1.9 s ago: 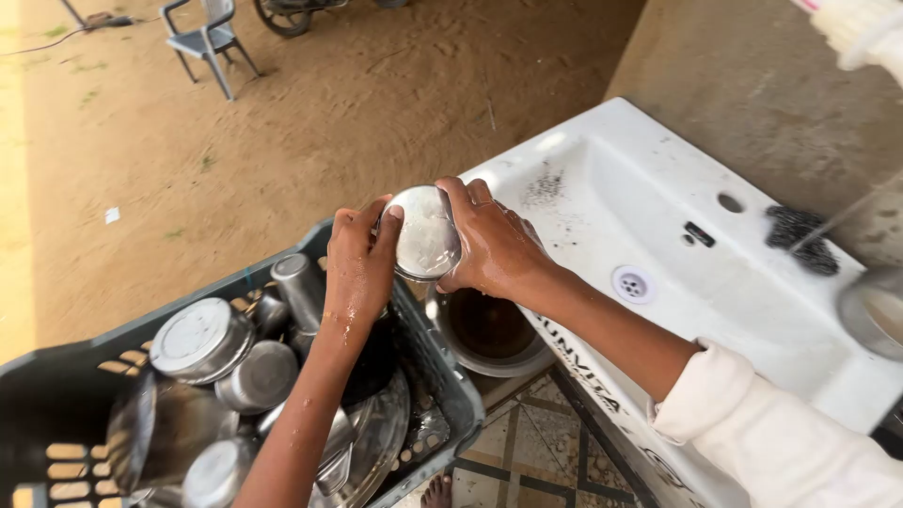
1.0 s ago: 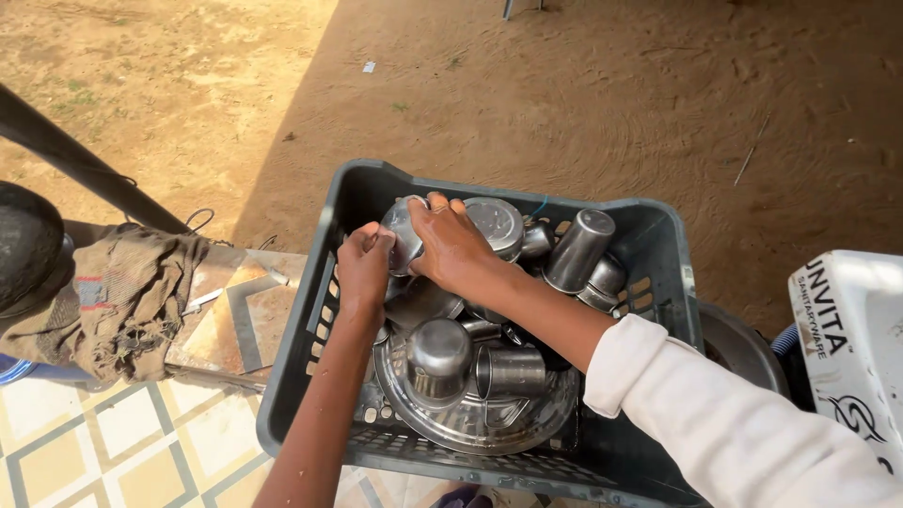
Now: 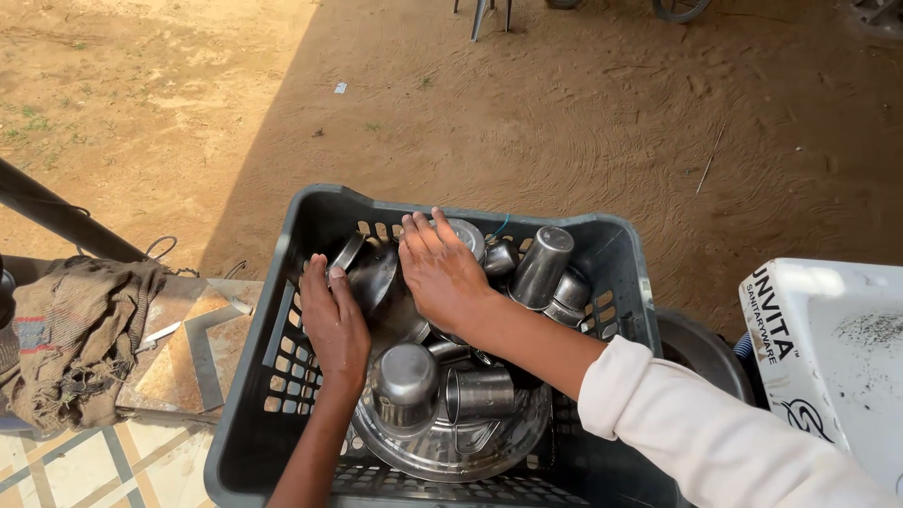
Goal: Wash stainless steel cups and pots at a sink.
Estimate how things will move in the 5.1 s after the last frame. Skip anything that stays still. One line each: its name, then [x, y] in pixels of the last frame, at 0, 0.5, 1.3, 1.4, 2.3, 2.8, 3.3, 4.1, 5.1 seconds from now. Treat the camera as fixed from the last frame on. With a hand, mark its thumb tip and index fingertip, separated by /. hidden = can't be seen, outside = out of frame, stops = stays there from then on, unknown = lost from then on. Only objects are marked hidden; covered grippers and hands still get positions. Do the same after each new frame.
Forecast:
left hand: [335, 271]/[322, 257] [653, 215]/[648, 159] outside outside outside outside outside outside outside
right hand: [418, 273]/[408, 230] [676, 234]/[705, 166] outside outside outside outside outside outside outside

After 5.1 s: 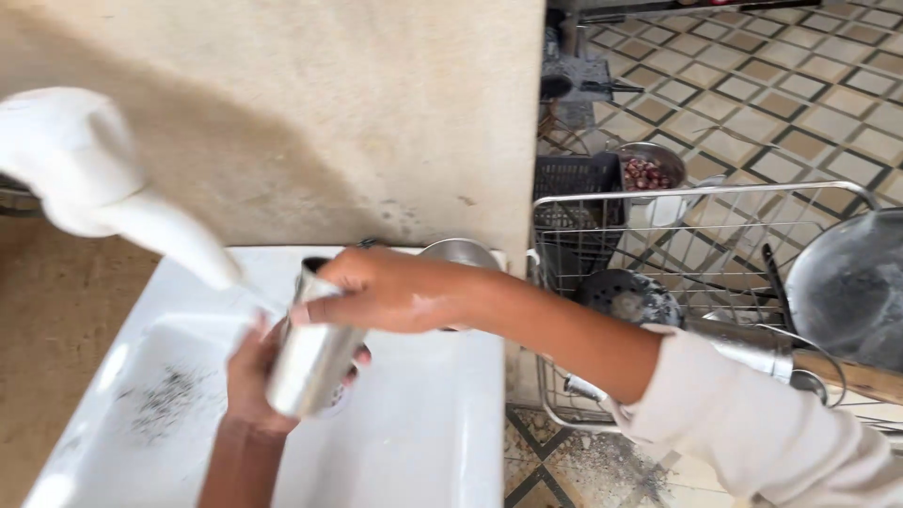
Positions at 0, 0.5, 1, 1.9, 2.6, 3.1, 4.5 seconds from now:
tall steel tumbler: [313, 343] [263, 313] [268, 313] [180, 346] [210, 346] [248, 346] [225, 353]
dark steel wool scrubber: [370, 244] [370, 244] [370, 244] [370, 244] [289, 268] [247, 291] hidden
left hand: [265, 320]/[341, 300] [203, 316]/[266, 288] [212, 321]/[268, 273] [121, 380]/[171, 296] [150, 342]/[136, 335] [144, 344]/[172, 292] [138, 372]/[193, 329]
right hand: [291, 311]/[300, 336] [259, 380]/[286, 353] [242, 320]/[239, 293] [230, 320]/[240, 343] [275, 300]/[282, 277] [154, 333]/[221, 321] [279, 398]/[236, 371]

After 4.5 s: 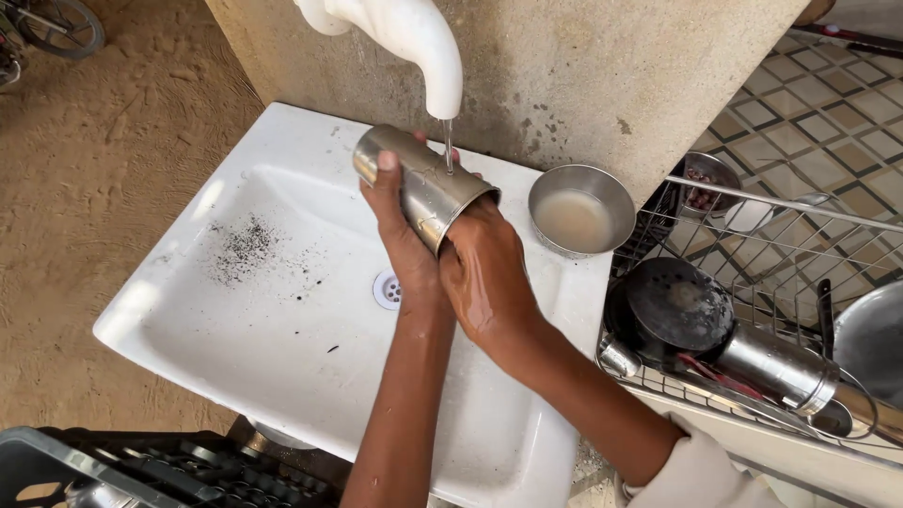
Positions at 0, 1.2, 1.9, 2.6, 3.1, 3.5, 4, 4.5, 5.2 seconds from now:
tall steel tumbler: [423, 186] [427, 187] [376, 200] [399, 211] [454, 215] [479, 205] [437, 195] [435, 165] [447, 169]
dark steel wool scrubber: hidden hidden [431, 170] [529, 148] [493, 178] [482, 119] [445, 103] [505, 173] [487, 206]
left hand: [373, 166]/[400, 154] [394, 182]/[434, 148] [346, 166]/[309, 186] [378, 162]/[336, 171] [428, 154]/[444, 143] [390, 154]/[433, 112] [401, 164]/[432, 148] [413, 147]/[447, 141] [426, 151]/[466, 153]
right hand: [462, 246]/[437, 205] [418, 186]/[402, 188] [463, 200]/[444, 155] [561, 165]/[548, 134] [491, 197]/[493, 160] [432, 202]/[433, 113] [415, 164]/[412, 132] [481, 180]/[479, 151] [437, 210]/[421, 192]

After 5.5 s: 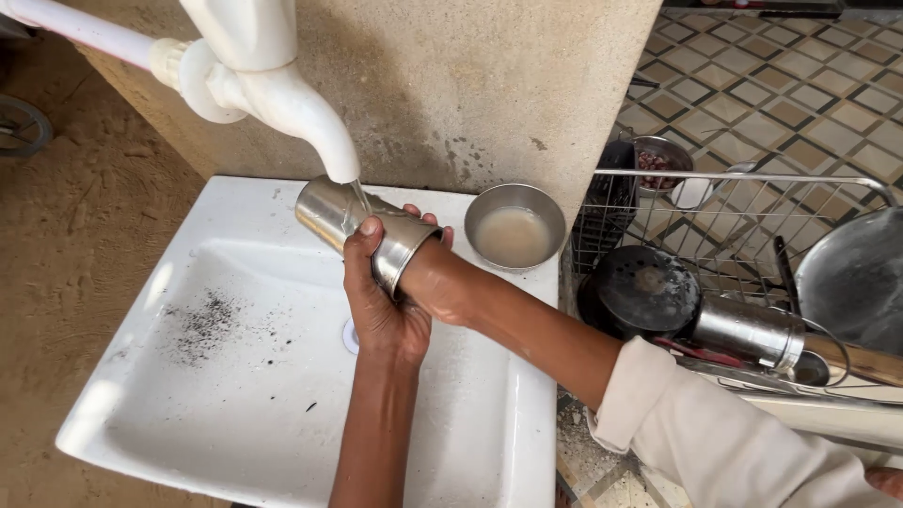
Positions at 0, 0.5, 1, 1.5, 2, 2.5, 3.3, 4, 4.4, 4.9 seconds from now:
tall steel tumbler: [365, 231] [320, 241] [328, 217] [352, 186] [359, 254] [384, 252] [365, 254] [374, 253] [344, 250] [350, 224]
dark steel wool scrubber: [413, 259] [407, 277] [384, 203] [424, 220] stops
left hand: [374, 219]/[385, 205] [322, 215]/[328, 214] [290, 212]/[280, 195] [304, 223]/[336, 186] [289, 225]/[310, 216] [306, 215]/[349, 216] [418, 301]/[372, 203] [340, 231]/[365, 220] [354, 214]/[348, 216] [296, 219]/[351, 186]
right hand: [369, 273]/[366, 257] [440, 279]/[389, 266] [385, 205]/[368, 161] [296, 127]/[336, 120] [376, 287]/[379, 219] [386, 235]/[373, 295] [381, 292]/[379, 281] [349, 247]/[339, 236] [342, 258]/[329, 252] [355, 252]/[352, 251]

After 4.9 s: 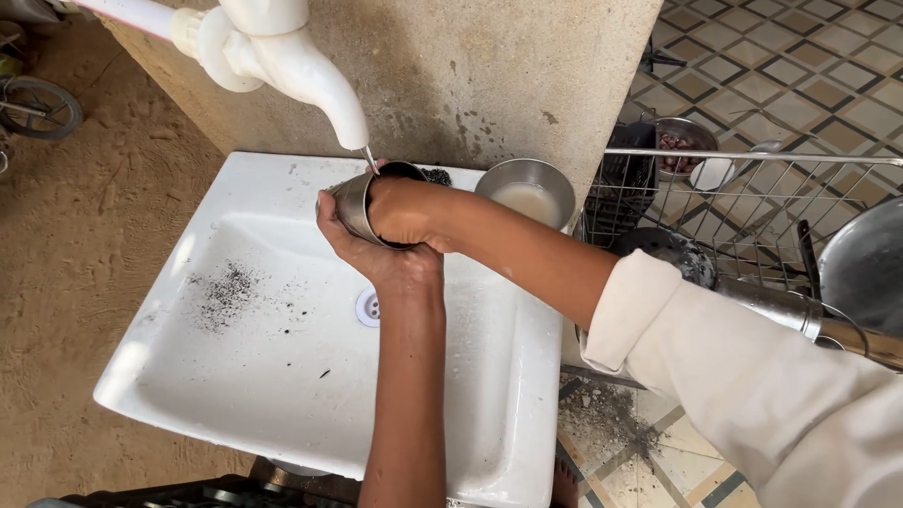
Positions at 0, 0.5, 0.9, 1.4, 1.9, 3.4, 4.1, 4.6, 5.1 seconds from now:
tall steel tumbler: [371, 206] [356, 181] [337, 174] [358, 193] [364, 210] outside outside outside outside
left hand: [322, 196]/[374, 168] [368, 164]/[344, 161] [362, 162]/[304, 155] [298, 185]/[363, 136] [327, 203]/[363, 187] outside outside outside outside
right hand: [375, 234]/[371, 233] [390, 227]/[376, 211] [404, 200]/[386, 206] [378, 144]/[376, 164] [378, 148]/[356, 183] outside outside outside outside

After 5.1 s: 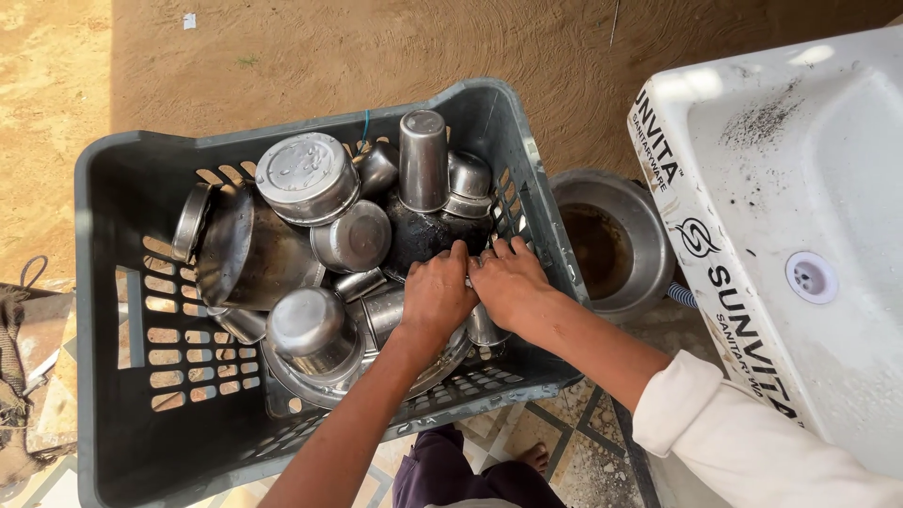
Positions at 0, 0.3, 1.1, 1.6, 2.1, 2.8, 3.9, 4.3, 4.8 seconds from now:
tall steel tumbler: [480, 313] [484, 302] [510, 322] [510, 322] hidden hidden hidden hidden hidden
left hand: [469, 269]/[461, 263] [475, 279]/[469, 259] [583, 186]/[618, 87] [896, 291]/outside outside outside outside/[864, 494] outside outside
right hand: [500, 292]/[479, 263] [508, 289]/[485, 249] [690, 183]/[740, 89] outside outside outside outside outside outside

